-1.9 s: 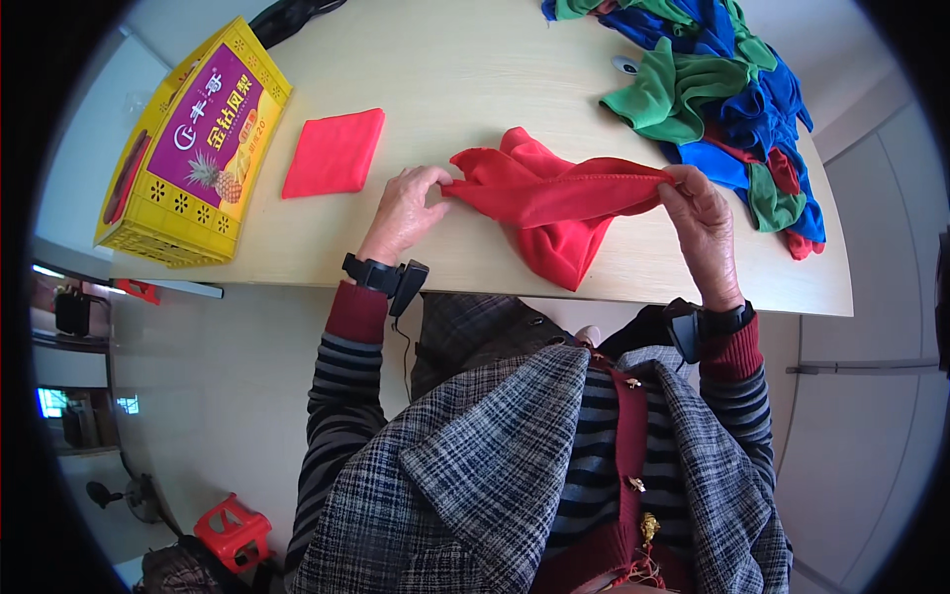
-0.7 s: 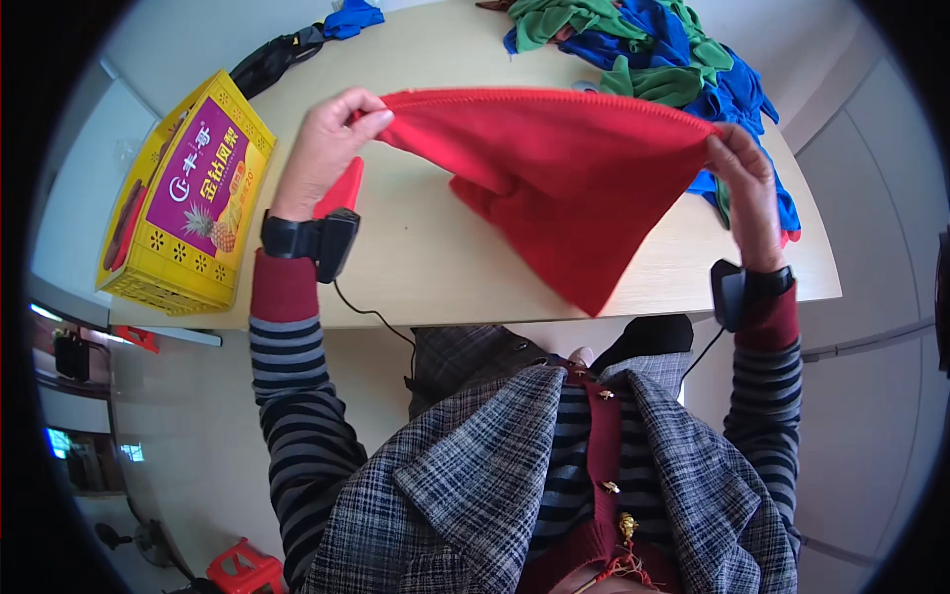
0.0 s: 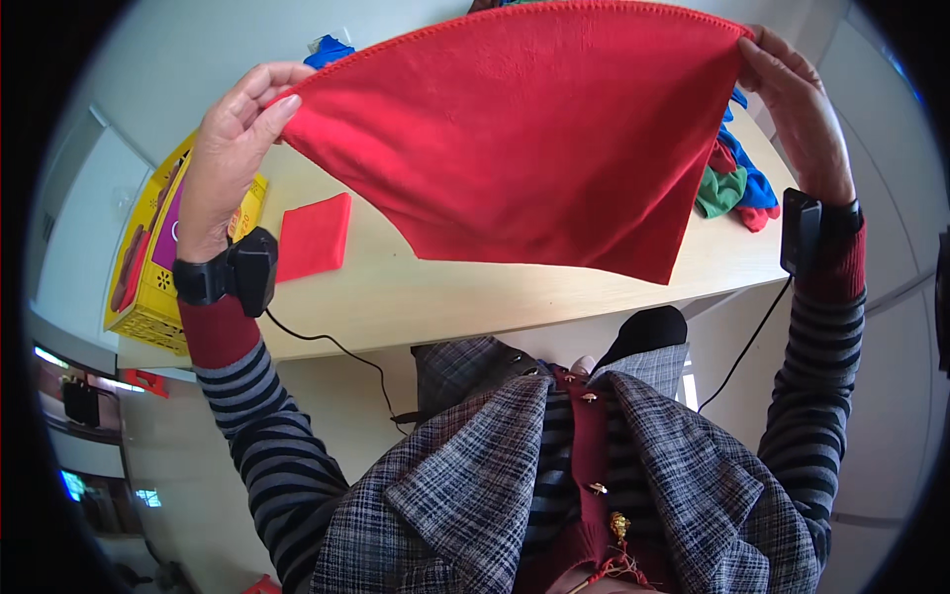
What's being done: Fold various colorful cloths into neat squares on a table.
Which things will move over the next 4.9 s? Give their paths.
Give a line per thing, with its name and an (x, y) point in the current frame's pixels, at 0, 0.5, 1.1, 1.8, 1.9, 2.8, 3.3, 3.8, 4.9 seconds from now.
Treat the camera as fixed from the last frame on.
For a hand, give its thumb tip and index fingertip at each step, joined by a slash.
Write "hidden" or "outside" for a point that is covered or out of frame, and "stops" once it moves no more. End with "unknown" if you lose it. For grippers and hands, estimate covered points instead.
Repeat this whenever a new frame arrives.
red cloth: (534, 146) (472, 99) (478, 219) (487, 248) (487, 248) (487, 248) (487, 248) (487, 248) (486, 255)
left hand: (298, 85)/(307, 86) (307, 63)/(303, 57) (385, 304)/(387, 296) (400, 315)/(397, 304) (423, 285)/(420, 260) (418, 335)/(411, 292) (417, 343)/(411, 299) (420, 311)/(413, 273) (432, 208)/(409, 187)
right hand: (751, 47)/(727, 40) (625, 18)/(616, 23) (594, 263)/(591, 257) (598, 294)/(594, 280) (566, 277)/(563, 253) (629, 306)/(614, 267) (631, 315)/(617, 273) (613, 265)/(611, 245) (527, 198)/(541, 167)

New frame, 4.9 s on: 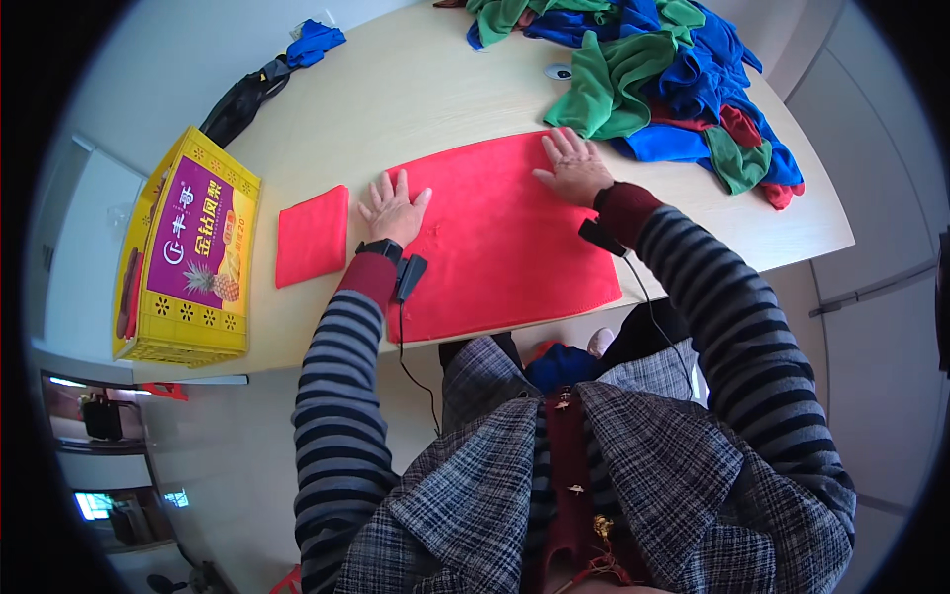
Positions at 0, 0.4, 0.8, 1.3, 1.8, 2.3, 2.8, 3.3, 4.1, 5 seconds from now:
red cloth: (493, 238) (489, 234) (487, 242) (486, 277) (482, 243) (482, 239) (472, 239) (473, 243) (473, 238) (476, 273)
left hand: (432, 194)/(405, 172) (456, 286)/(433, 245) (430, 345)/(419, 306) (388, 355)/(386, 348) (388, 237)/(385, 239) (388, 226)/(383, 224) (429, 259)/(411, 236) (457, 278)/(442, 243) (422, 286)/(400, 253) (404, 331)/(383, 315)
right hand: (533, 176)/(546, 140) (544, 259)/(551, 210) (594, 306)/(580, 258) (619, 305)/(608, 291) (557, 185)/(562, 190) (578, 193)/(588, 197) (518, 243)/(519, 202) (488, 275)/(494, 231) (528, 249)/(533, 205) (507, 300)/(494, 255)

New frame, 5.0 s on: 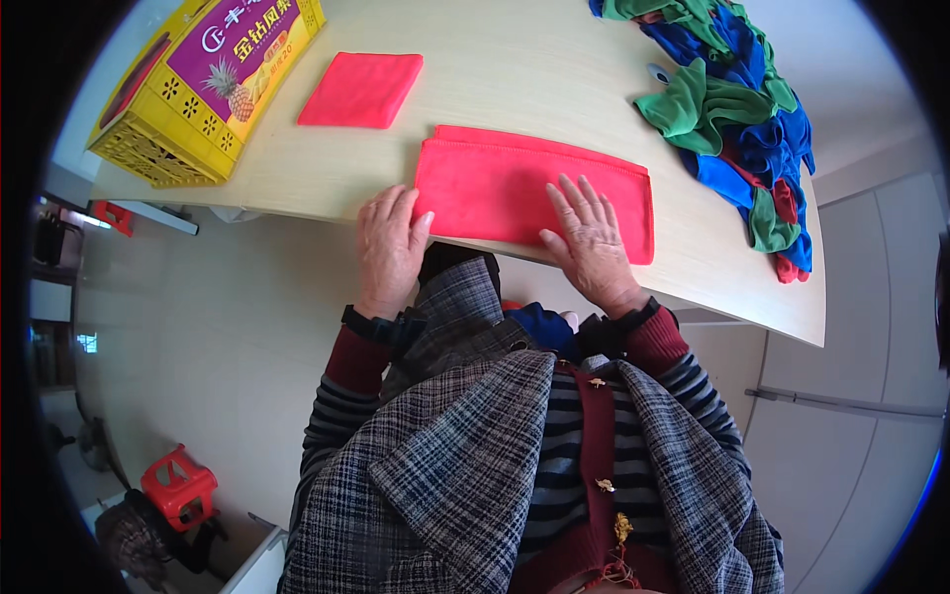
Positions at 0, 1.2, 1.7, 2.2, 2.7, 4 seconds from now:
left hand: (430, 216)/(412, 191) (440, 167)/(434, 134) (440, 152)/(435, 140) (442, 147)/(439, 134) (444, 141)/(433, 127) (445, 169)/(424, 158)
right hand: (547, 232)/(554, 186) (567, 209)/(586, 169) (526, 225)/(539, 181) unknown

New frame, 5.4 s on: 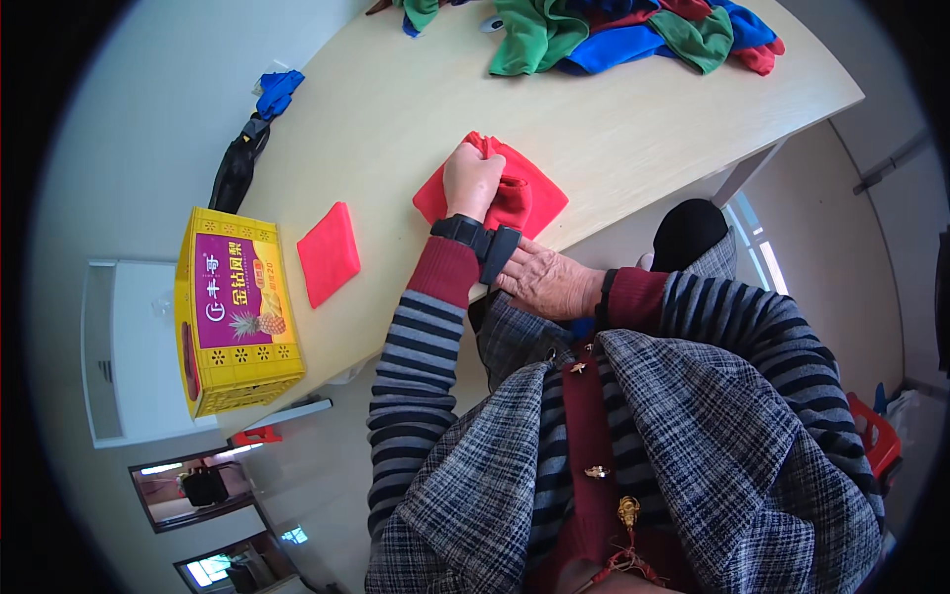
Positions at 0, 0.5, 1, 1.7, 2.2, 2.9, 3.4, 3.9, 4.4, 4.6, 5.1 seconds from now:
red cloth: (493, 196) (493, 200) (497, 200) (489, 207) (492, 210) (489, 209) (491, 208) (498, 213) stops
left hand: (496, 156)/(490, 167) (469, 212)/(460, 209) (497, 248)/(481, 212) (485, 281)/(471, 258) (494, 270)/(484, 258) (494, 262)/(485, 250) (496, 270)/(490, 259) (479, 208)/(462, 174) (510, 183)/(499, 151) unknown
right hand: (509, 304)/(483, 270) (517, 298)/(488, 270) (501, 302)/(479, 273) (523, 204)/(511, 173) (520, 248)/(503, 233) (523, 242)/(505, 229) (529, 254)/(527, 237) (496, 259)/(483, 215) (497, 264)/(484, 215) (500, 264)/(486, 214) (505, 254)/(492, 214)

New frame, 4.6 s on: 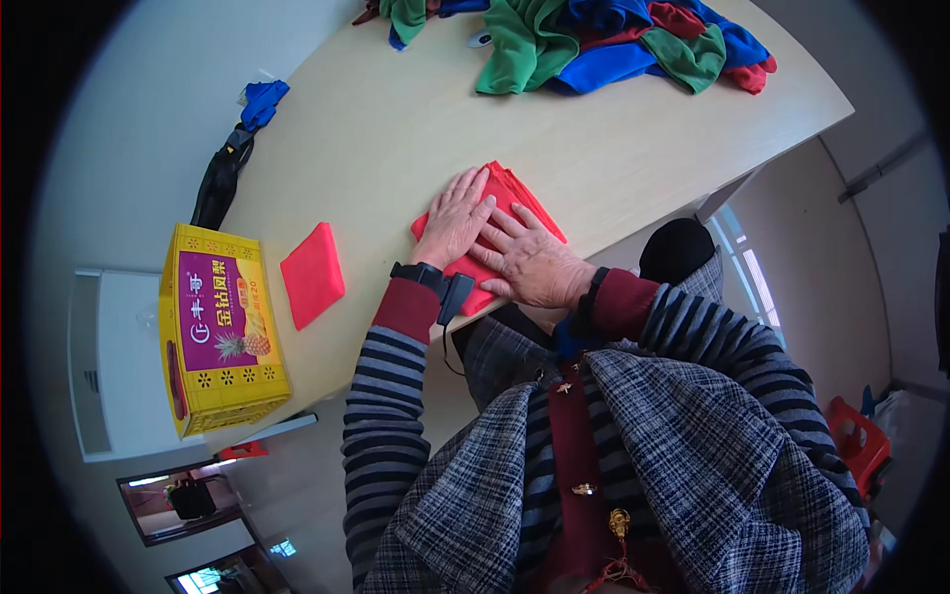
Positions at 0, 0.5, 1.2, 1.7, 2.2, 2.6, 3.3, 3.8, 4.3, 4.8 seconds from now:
right hand: (483, 291)/(469, 241) (488, 281)/(475, 241) (462, 254)/(458, 212) (468, 251)/(460, 213) (469, 253)/(460, 214) (472, 251)/(463, 213) (470, 255)/(462, 215) (471, 255)/(461, 213) (491, 242)/(480, 203) (518, 229)/(506, 192)

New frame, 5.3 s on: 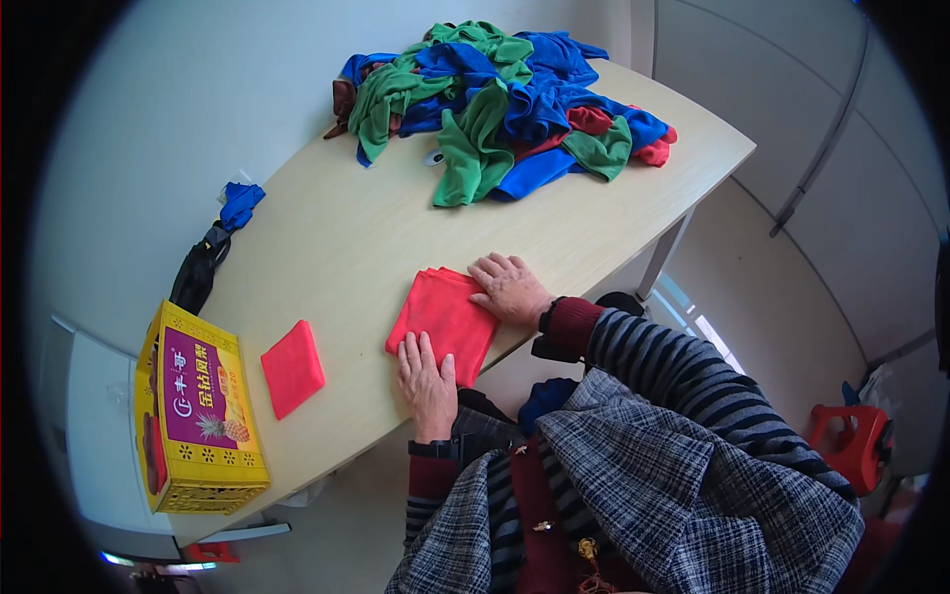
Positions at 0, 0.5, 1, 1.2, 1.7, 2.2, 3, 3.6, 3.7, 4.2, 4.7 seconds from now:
left hand: (450, 356)/(421, 334) (458, 360)/(427, 338) (457, 361)/(429, 340) (457, 361)/(428, 340) (483, 372)/(451, 339) (492, 377)/(458, 336) (486, 364)/(460, 340) (447, 337)/(433, 318) (448, 322)/(432, 302) unknown
right hand: (473, 300)/(471, 271) (434, 354)/(424, 324) (460, 321)/(450, 291) (472, 303)/(466, 276) (457, 325)/(449, 298) (458, 331)/(442, 306) unknown

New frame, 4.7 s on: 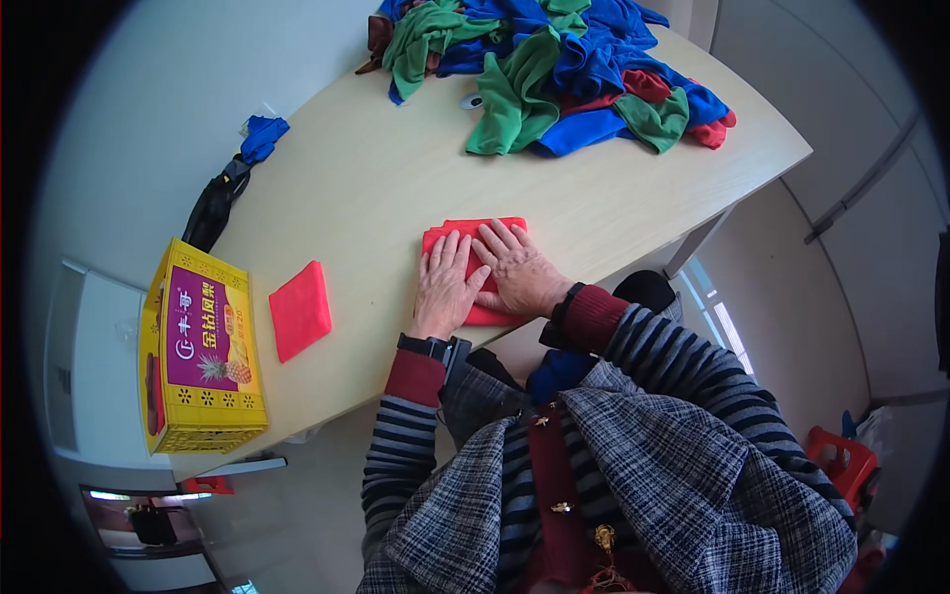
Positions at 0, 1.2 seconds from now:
left hand: (481, 268)/(462, 237) (485, 290)/(458, 256)

